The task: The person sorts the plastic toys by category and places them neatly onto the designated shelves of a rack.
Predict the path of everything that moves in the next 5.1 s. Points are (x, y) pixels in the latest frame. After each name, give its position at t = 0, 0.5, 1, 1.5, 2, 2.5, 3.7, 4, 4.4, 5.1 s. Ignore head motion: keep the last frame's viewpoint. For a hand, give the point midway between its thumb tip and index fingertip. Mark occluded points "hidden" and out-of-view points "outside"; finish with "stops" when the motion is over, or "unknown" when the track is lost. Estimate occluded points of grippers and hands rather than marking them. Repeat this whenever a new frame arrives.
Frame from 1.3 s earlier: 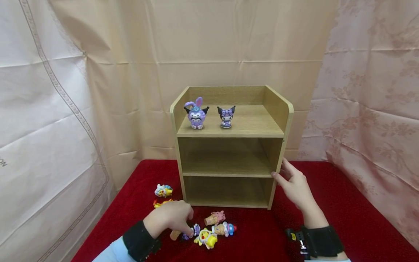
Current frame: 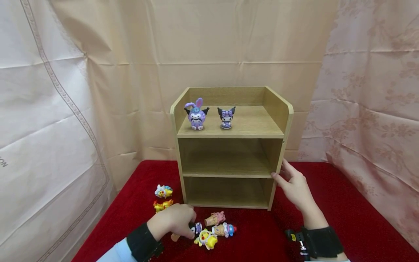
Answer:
black-eared Kuromi figure with purple bow: (196, 229) (197, 223) (200, 214) (203, 207) (205, 199) (207, 194) (222, 172) (226, 166) (229, 157) (234, 141)
left hand: (194, 232) (198, 226) (202, 217) (207, 208) (209, 199) (210, 194) (226, 172) (229, 165) (232, 157) (237, 141)

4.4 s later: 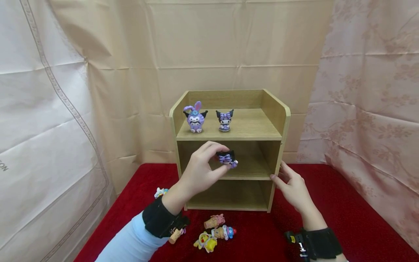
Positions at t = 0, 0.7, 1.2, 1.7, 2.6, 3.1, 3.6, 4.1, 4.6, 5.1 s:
black-eared Kuromi figure with purple bow: (227, 159) (232, 143) (237, 132) (245, 126) (253, 113) (254, 114) (256, 117) (258, 119) stops
left hand: (230, 159) (235, 143) (239, 133) (246, 125) (255, 113) (257, 114) (256, 117) stops

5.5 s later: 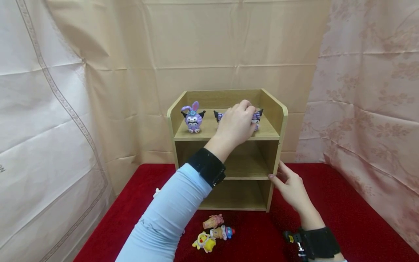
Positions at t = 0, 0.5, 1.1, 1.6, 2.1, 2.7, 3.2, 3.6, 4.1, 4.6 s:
left hand: (254, 117) (251, 117) (245, 121) (230, 127) (212, 136) (189, 146) (168, 152) (159, 155) (155, 159) (156, 171)

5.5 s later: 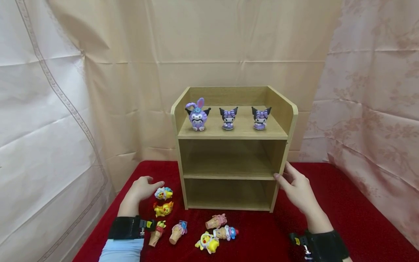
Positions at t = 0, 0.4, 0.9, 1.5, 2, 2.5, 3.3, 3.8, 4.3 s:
Pikachu figure in white and blue hat: (164, 193) (164, 193) (164, 193) (163, 194) (163, 194) (164, 194) (162, 192) (161, 181) (158, 169)
left hand: (158, 182) (159, 186) (160, 188) (161, 190) (164, 192) (164, 191) (163, 189) (162, 177) (159, 164)

